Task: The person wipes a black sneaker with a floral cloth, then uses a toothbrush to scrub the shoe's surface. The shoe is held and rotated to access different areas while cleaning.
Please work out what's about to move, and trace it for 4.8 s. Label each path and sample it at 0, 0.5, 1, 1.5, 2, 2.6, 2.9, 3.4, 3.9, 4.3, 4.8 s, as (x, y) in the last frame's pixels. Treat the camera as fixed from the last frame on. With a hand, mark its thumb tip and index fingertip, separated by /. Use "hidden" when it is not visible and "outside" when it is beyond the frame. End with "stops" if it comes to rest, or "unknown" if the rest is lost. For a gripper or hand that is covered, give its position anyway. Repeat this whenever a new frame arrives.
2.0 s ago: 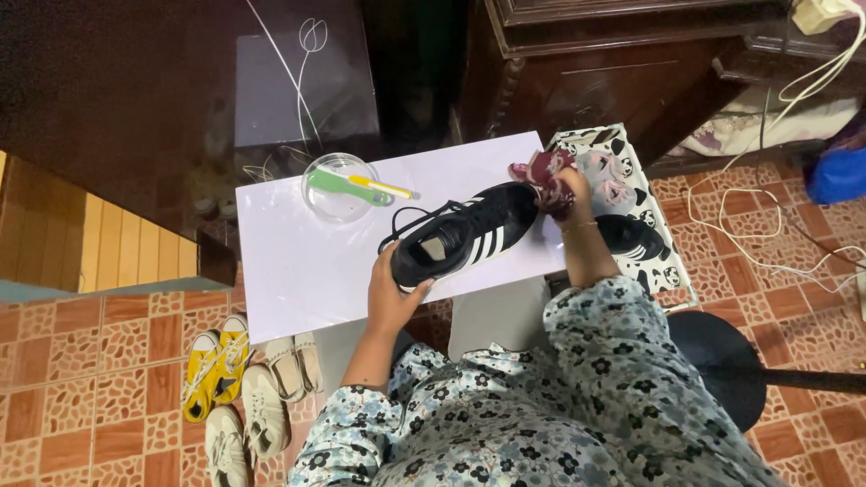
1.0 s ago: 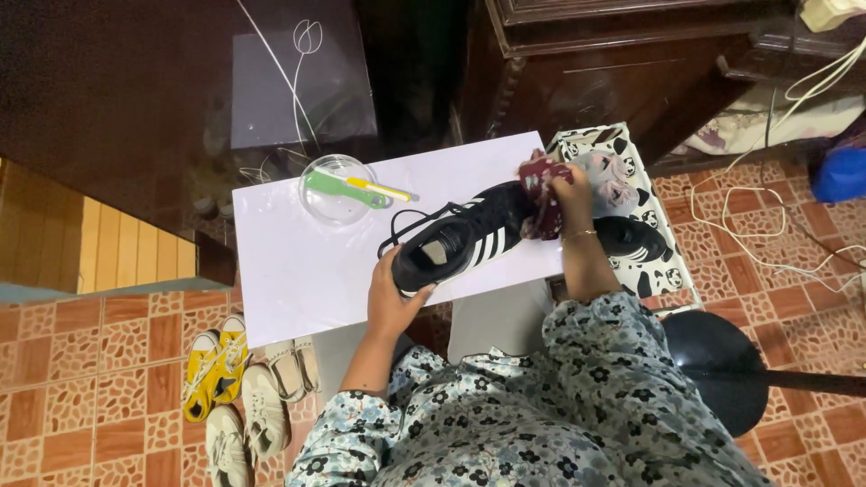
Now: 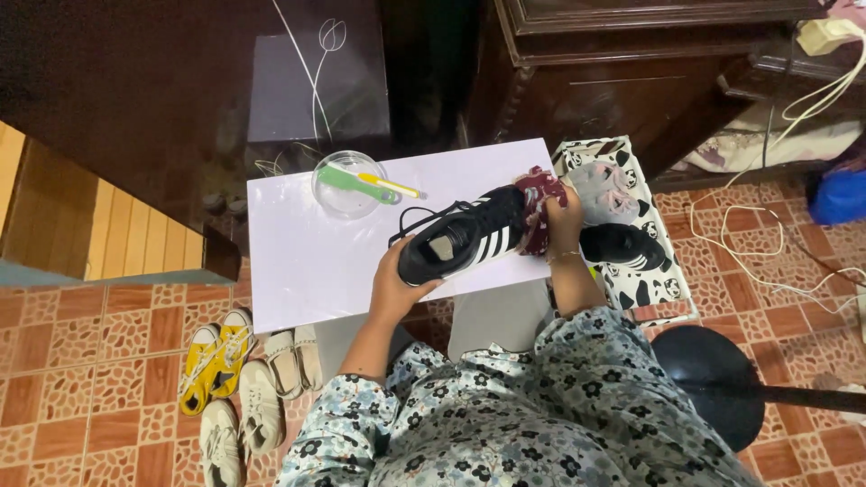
black sneaker with white stripes: (471, 234) (471, 249) (479, 239) (464, 222) (462, 218) (470, 201) (465, 216) (508, 227) (505, 217) (483, 216) (472, 214)
maroon floral cloth: (537, 206) (491, 202) (534, 189) (523, 200) (529, 246) (388, 265) (364, 270) (463, 261) (461, 228) (411, 278) (392, 292)
left hand: (442, 284)/(412, 236) (423, 280)/(430, 259) (420, 282)/(428, 262) (427, 276)/(407, 236) (437, 287)/(410, 241) (409, 287)/(381, 257) (379, 286)/(354, 266) (471, 305)/(470, 265) (463, 255)/(460, 228) (417, 313)/(412, 283) (390, 307)/(393, 275)
right hand: (541, 198)/(540, 189) (484, 222)/(480, 205) (537, 182)/(541, 172) (529, 186)/(534, 178) (531, 224)/(534, 221) (431, 266)/(433, 224) (417, 284)/(423, 262) (480, 323)/(485, 309) (468, 303)/(471, 291) (450, 295)/(455, 283) (430, 276)/(424, 254)

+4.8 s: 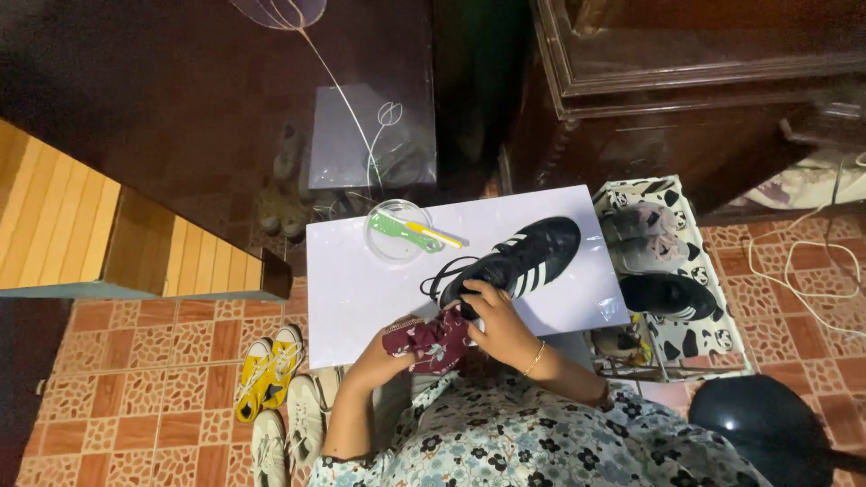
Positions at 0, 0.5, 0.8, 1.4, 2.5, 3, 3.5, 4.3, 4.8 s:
black sneaker with white stripes: (511, 265) (510, 269) (495, 274) (496, 273) (510, 276) (514, 277) (507, 282) (500, 287) (499, 287)
maroon floral cloth: (433, 341) (481, 347) (526, 281) (524, 279) (535, 219) (534, 222) stops
left hand: (431, 357)/(434, 323) (480, 350)/(476, 324) (452, 322)/(429, 288) (465, 315)/(444, 276) (493, 272)/(497, 254) (505, 280)/(502, 270) (481, 278)/(488, 265) (464, 280)/(464, 264) (478, 267)/(486, 255)
right hand: (468, 322)/(463, 301) (484, 352)/(483, 329) (523, 282)/(531, 267) (527, 272)/(529, 249) (537, 235)/(543, 217) (538, 235)/(542, 219) (541, 241)/(544, 223) stops

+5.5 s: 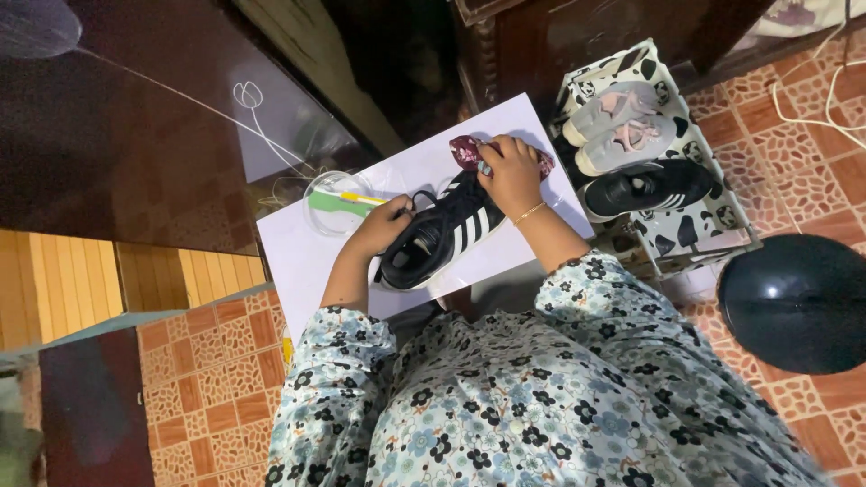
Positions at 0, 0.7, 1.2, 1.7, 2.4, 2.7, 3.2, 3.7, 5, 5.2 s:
black sneaker with white stripes: (447, 227) (444, 223) (446, 222) (446, 226) (444, 229) (437, 238) (457, 207) (437, 223) (445, 218) (446, 223)
maroon floral cloth: (474, 153) (475, 151) (498, 152) (467, 169) (491, 168) (423, 222) (418, 243) (495, 167) (510, 173) (513, 178)
left hand: (410, 215)/(416, 213) (387, 267)/(388, 246) (386, 295)/(367, 262) (428, 279)/(396, 238) (426, 283)/(393, 242) (426, 283)/(392, 241) (430, 280)/(396, 241) (422, 283)/(378, 235) (420, 271)/(386, 242) (418, 273)/(386, 245)
right hand: (483, 167)/(480, 150) (486, 166)/(483, 148) (502, 147)/(502, 130) (478, 172)/(479, 153) (495, 165)/(497, 149) (442, 241)/(422, 218) (437, 255)/(409, 239) (507, 187)/(499, 163) (514, 183)/(511, 164) (520, 193)/(516, 170)

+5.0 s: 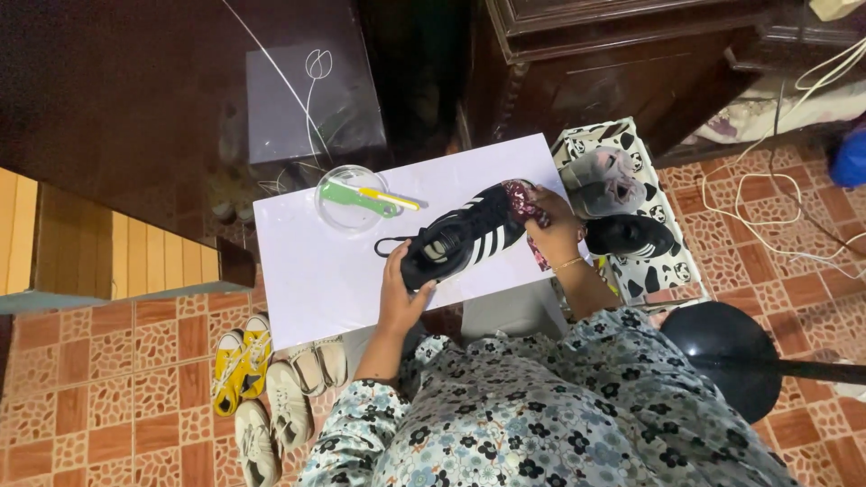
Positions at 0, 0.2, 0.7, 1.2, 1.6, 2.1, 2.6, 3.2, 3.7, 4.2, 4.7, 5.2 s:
black sneaker with white stripes: (468, 234) (470, 243) (471, 246) (467, 249) (464, 249) (464, 247) (463, 249) (464, 247) (463, 253) (462, 257) (468, 269) (475, 274)
maroon floral cloth: (526, 206) (528, 211) (530, 206) (531, 210) (528, 209) (504, 189) (525, 186) (503, 181) (553, 184) (517, 202) (537, 219) (472, 281)
left hand: (434, 283)/(407, 248) (433, 285)/(407, 251) (432, 277)/(401, 241) (428, 277)/(396, 242) (428, 279)/(398, 244) (427, 278)/(398, 245) (427, 278)/(399, 245) (428, 277)/(400, 244) (427, 278)/(399, 245) (428, 277)/(400, 245) (425, 281)/(387, 255) (464, 302)/(446, 273)
right hand: (528, 215)/(529, 198) (531, 225)/(532, 203) (530, 225)/(533, 206) (530, 223)/(534, 205) (530, 216)/(527, 199) (498, 178)/(508, 173) (529, 165)/(533, 153) (503, 172)/(506, 165) (566, 157)/(573, 153) (515, 182)/(519, 172) (569, 196)/(571, 188) (506, 258)/(503, 227)

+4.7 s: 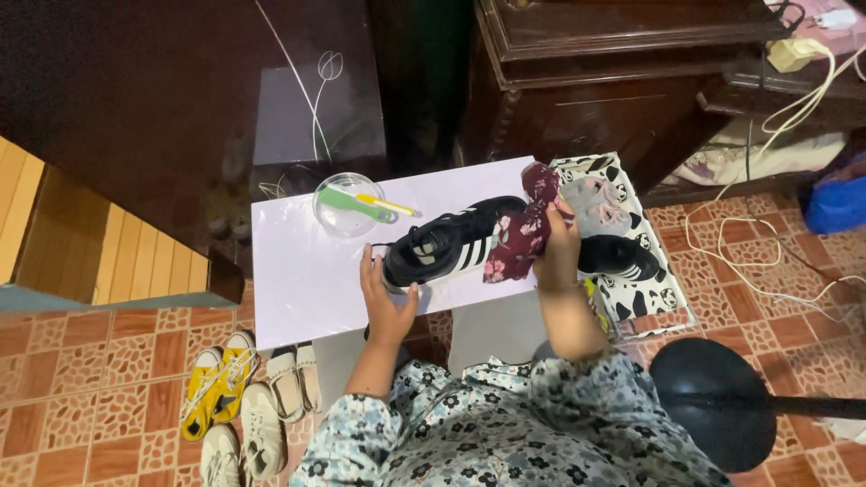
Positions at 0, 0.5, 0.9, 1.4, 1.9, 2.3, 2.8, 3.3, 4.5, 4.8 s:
maroon floral cloth: (524, 227) (459, 279) (452, 291) (455, 286) (443, 294) (434, 291) (460, 310) (465, 336) (518, 222) (524, 229)
left hand: (413, 282)/(378, 251) (451, 299)/(435, 272) (438, 295)/(420, 271) (416, 301)/(409, 274) (432, 304)/(413, 285) (438, 304)/(414, 285) (456, 336)/(419, 268) (446, 313)/(439, 293) (420, 285)/(389, 248) (420, 283)/(389, 248)
right hand: (554, 204)/(557, 199) (493, 257)/(491, 229) (467, 284)/(474, 252) (486, 281)/(491, 240) (480, 279)/(487, 246) (485, 283)/(453, 268) (469, 305)/(467, 289) (462, 319)/(460, 298) (516, 233)/(518, 207) (524, 236)/(526, 210)

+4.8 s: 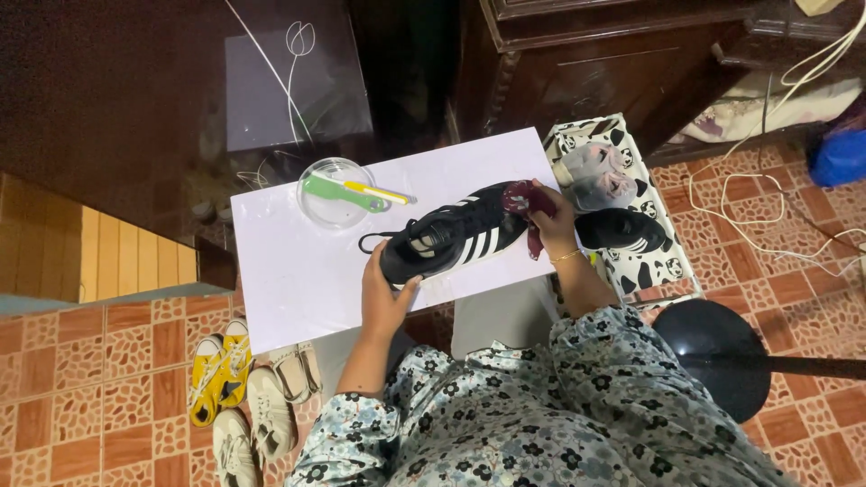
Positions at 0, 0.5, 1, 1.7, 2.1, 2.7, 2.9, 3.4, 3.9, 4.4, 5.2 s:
black sneaker with white stripes: (455, 234) (456, 229) (461, 228) (457, 236) (455, 232) (465, 221) (466, 221) (460, 229) (465, 225) (466, 227) (487, 252)
maroon floral cloth: (528, 206) (521, 215) (505, 252) (510, 180) (529, 185) (428, 250) (431, 262) (513, 251) (492, 294) (349, 342) (474, 206)
left hand: (420, 275)/(385, 239) (422, 278)/(387, 241) (424, 279)/(387, 241) (425, 282)/(390, 243) (425, 280)/(388, 244) (427, 270)/(397, 233) (420, 281)/(390, 244) (425, 281)/(390, 240) (448, 329)/(386, 260) (337, 356)/(320, 339) (446, 243)/(470, 202)
right hand: (528, 213)/(530, 184) (512, 226)/(518, 209) (507, 263)/(506, 248) (505, 189)/(510, 168) (517, 191)/(529, 174) (405, 289)/(392, 287) (416, 302)/(403, 302) (509, 282)/(487, 274) (514, 272)/(505, 247) (392, 283)/(397, 214) (435, 321)/(441, 295)

